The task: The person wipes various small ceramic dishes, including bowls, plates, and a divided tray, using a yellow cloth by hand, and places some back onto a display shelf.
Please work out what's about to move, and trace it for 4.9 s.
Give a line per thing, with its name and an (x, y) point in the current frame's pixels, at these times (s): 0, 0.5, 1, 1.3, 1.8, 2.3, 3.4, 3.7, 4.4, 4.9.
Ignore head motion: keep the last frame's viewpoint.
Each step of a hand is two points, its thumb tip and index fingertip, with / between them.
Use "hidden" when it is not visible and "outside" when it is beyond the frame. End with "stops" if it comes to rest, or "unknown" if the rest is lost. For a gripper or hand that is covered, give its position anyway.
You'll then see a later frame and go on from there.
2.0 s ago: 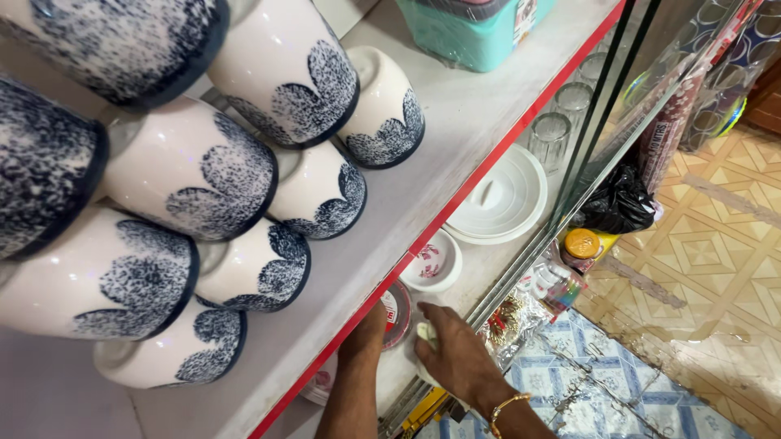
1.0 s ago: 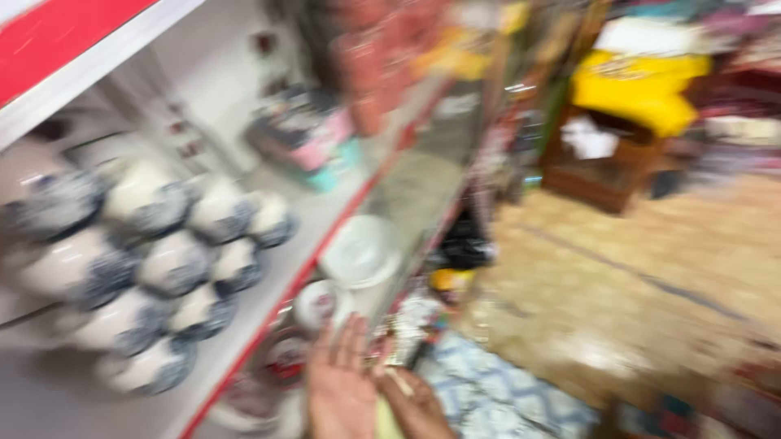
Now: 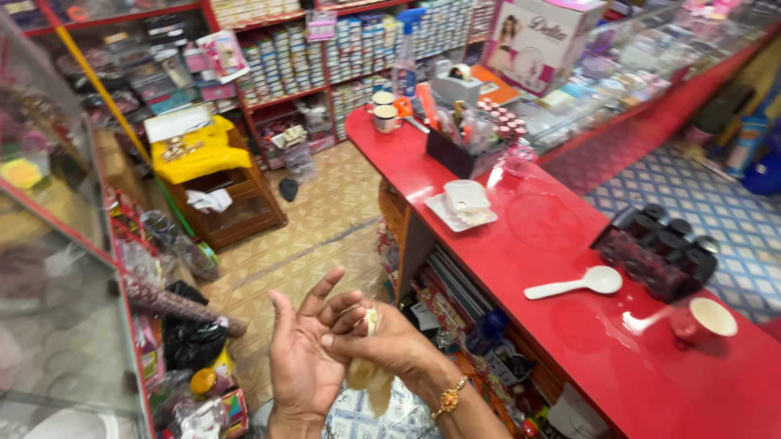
pale yellow cloth: (370, 360) (467, 326) (487, 258) (496, 227) (472, 191) (499, 235) (535, 250) (542, 249) (575, 255) (520, 220)
white square divided tray: (456, 216) (456, 216) (456, 216) (456, 216) (456, 216) (456, 216) (453, 196) (459, 203) (503, 220) (485, 232)
white pineapple-shaped dish: (469, 209) (469, 209) (469, 209) (469, 209) (464, 194) (502, 241) (518, 253) stops
small white square bowl: (466, 195) (466, 195) (466, 195) (466, 195) (462, 188) (503, 234) (518, 245) stops
left hand: (268, 295)/(339, 272) (397, 261)/(439, 254) (483, 249)/(481, 254) (507, 241)/(502, 230) (458, 182)/(439, 179) (487, 225)/(482, 216) (436, 190)/(426, 193) (443, 197)/(432, 201) (495, 215)/(472, 220) (492, 216)/(466, 203)
right hand: (326, 344)/(340, 328) (430, 299)/(443, 295) (513, 238)/(500, 237) (509, 221)/(494, 217) (469, 197)/(467, 178) (494, 235)/(498, 227) (539, 236)/(530, 236) (552, 235)/(535, 232) (585, 241)/(562, 235) (532, 220)/(528, 196)

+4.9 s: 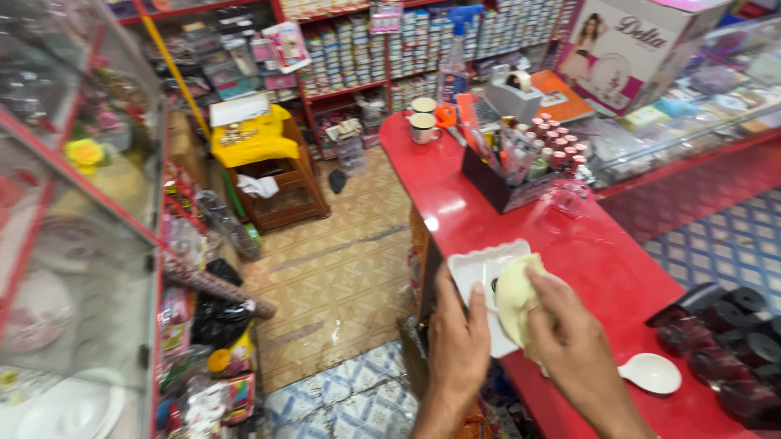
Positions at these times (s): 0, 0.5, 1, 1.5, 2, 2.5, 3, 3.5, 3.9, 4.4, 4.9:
pale yellow cloth: (519, 299) (379, 341) (315, 378) (338, 379) (279, 394) (402, 358) (442, 301) (291, 295) (387, 322) (403, 361) (409, 381)
white square divided tray: (486, 290) (428, 309) (364, 367) (340, 355) (321, 331) (355, 339) (340, 322) (308, 301) (353, 278) (361, 289) (381, 304)
left hand: (480, 288)/(454, 261) (372, 351)/(368, 316) (300, 393)/(303, 341) (274, 370)/(278, 328) (254, 343)/(251, 311) (260, 346)/(311, 330) (260, 338)/(296, 323) (273, 314)/(293, 301) (297, 336)/(328, 321) (304, 302)/(303, 290) (310, 315)/(328, 324)
right hand: (534, 303)/(536, 268) (388, 358)/(389, 324) (324, 398)/(330, 354) (346, 401)/(348, 360) outside/(274, 420) (371, 366)/(366, 314) (428, 288)/(444, 276) (305, 342)/(279, 283) (395, 282)/(365, 281) (390, 289)/(376, 284) (416, 279)/(385, 308)

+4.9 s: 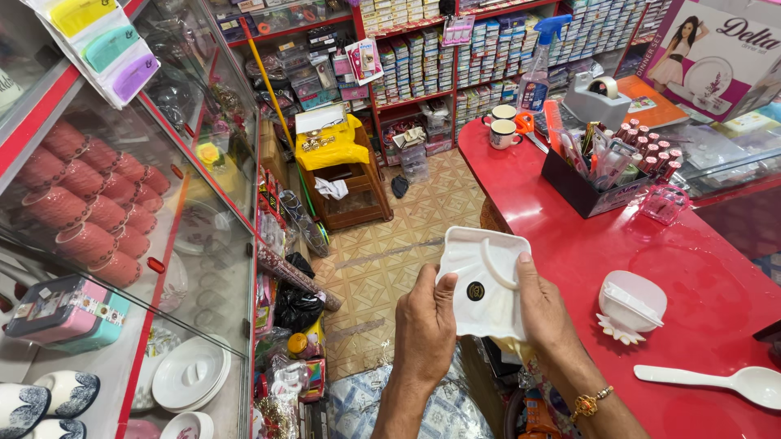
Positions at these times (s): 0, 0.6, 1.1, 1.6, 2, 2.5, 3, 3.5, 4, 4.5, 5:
pale yellow cloth: (516, 350) (535, 355) (533, 365) (431, 374) (356, 380) (268, 388) (236, 427) outside outside (216, 436) (244, 405)
white square divided tray: (484, 283) (478, 296) (489, 304) (440, 336) (348, 358) (225, 389) outside outside outside outside outside
left hand: (448, 273)/(454, 287) (437, 277)/(436, 282) (455, 289)/(457, 277) (397, 325)/(392, 303) (295, 365)/(294, 353) (175, 418)/(180, 422) outside outside outside outside outside
right hand: (527, 258)/(490, 285) (523, 260)/(511, 287) (529, 269)/(506, 311) (465, 285)/(458, 324) (369, 302)/(378, 338) (236, 350)/(247, 358) (207, 429)/(213, 423) outside (201, 434)/(211, 432) (193, 412)/(206, 416) (238, 414)/(236, 406)

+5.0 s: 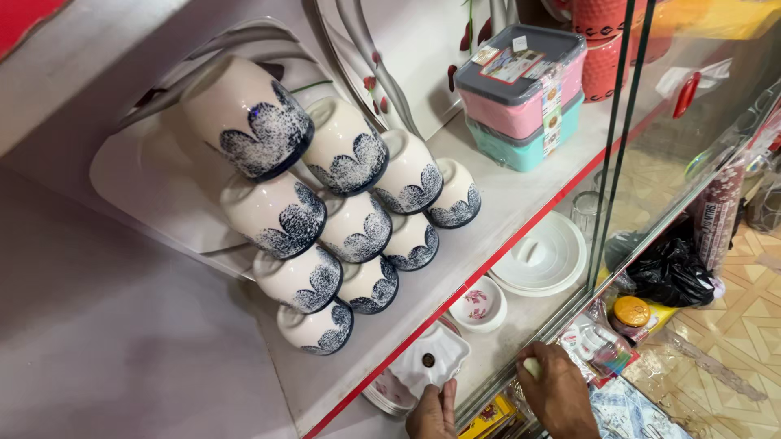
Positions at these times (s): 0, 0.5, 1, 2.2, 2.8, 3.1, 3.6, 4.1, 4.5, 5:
pale yellow cloth: (531, 368) (510, 388) (447, 379) hidden hidden hidden hidden hidden hidden hidden
left hand: (434, 384)/(440, 384) (434, 388)/(452, 403) (582, 396)/(596, 411) unknown
right hand: (519, 369)/(524, 358) (497, 363)/(501, 360) (595, 420)/(571, 407) unknown

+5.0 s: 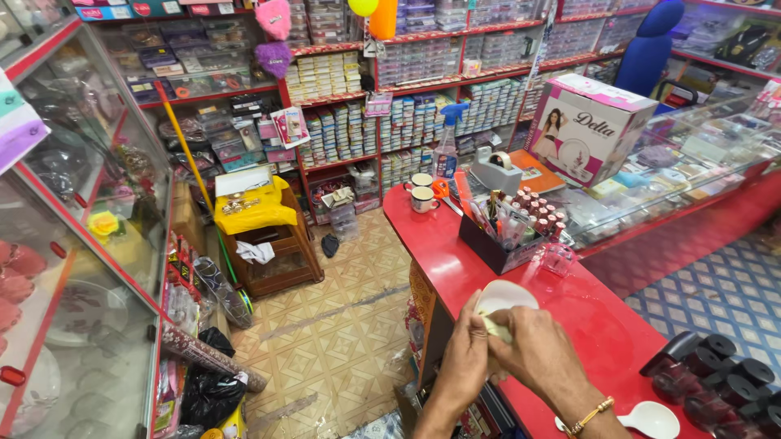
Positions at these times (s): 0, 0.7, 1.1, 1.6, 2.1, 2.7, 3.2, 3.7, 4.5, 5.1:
pale yellow cloth: (497, 328) (485, 334) (521, 297) (533, 264) (537, 356) (493, 408) outside (509, 436) (454, 389) outside
white pineapple-shaped dish: (505, 311) (477, 292) (492, 298) (502, 297) (497, 336) (497, 413) (433, 410) (444, 420) (414, 401) (363, 433)
left hand: (475, 312)/(476, 291) (441, 294)/(460, 279) (482, 295)/(498, 297) (500, 310)/(513, 317) (484, 330)/(479, 331) outside/(475, 415) outside outside/(443, 431) (414, 418)/(426, 410) outside
right hand: (483, 331)/(493, 327) (485, 348)/(482, 324) (531, 306)/(525, 279) (541, 276)/(531, 255) (562, 338)/(520, 324) (519, 413)/(495, 397) outside outside/(512, 415) (447, 409)/(446, 374) outside

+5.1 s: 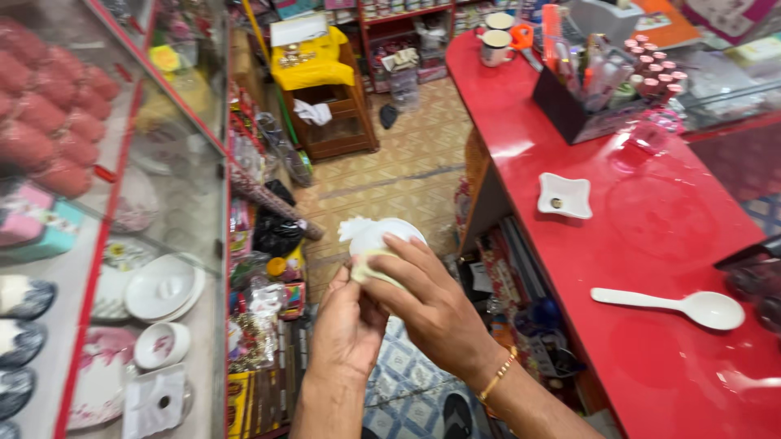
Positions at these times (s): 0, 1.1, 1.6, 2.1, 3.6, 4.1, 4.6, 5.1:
pale yellow cloth: (372, 268) (181, 295) (184, 288) (188, 295) (180, 348) (181, 354) (186, 339) (181, 332)
white pineapple-shaped dish: (383, 244) outside (13, 305) (13, 300) (109, 355) (102, 360) (80, 358) (80, 358)
left hand: (358, 262)/(364, 248) (125, 345)/(139, 324) (160, 346)/(149, 337) (117, 348)/(131, 350) (195, 393)/(206, 386) (190, 392)/(200, 384) (191, 388)/(203, 386) (69, 383)/(103, 336)
right hand: (397, 295)/(367, 280) (137, 291)/(165, 284) (147, 299)/(173, 304) (166, 306)/(188, 309) (165, 351)/(183, 350) (159, 360)/(182, 359) (156, 340)/(186, 341) (154, 352)/(168, 354)

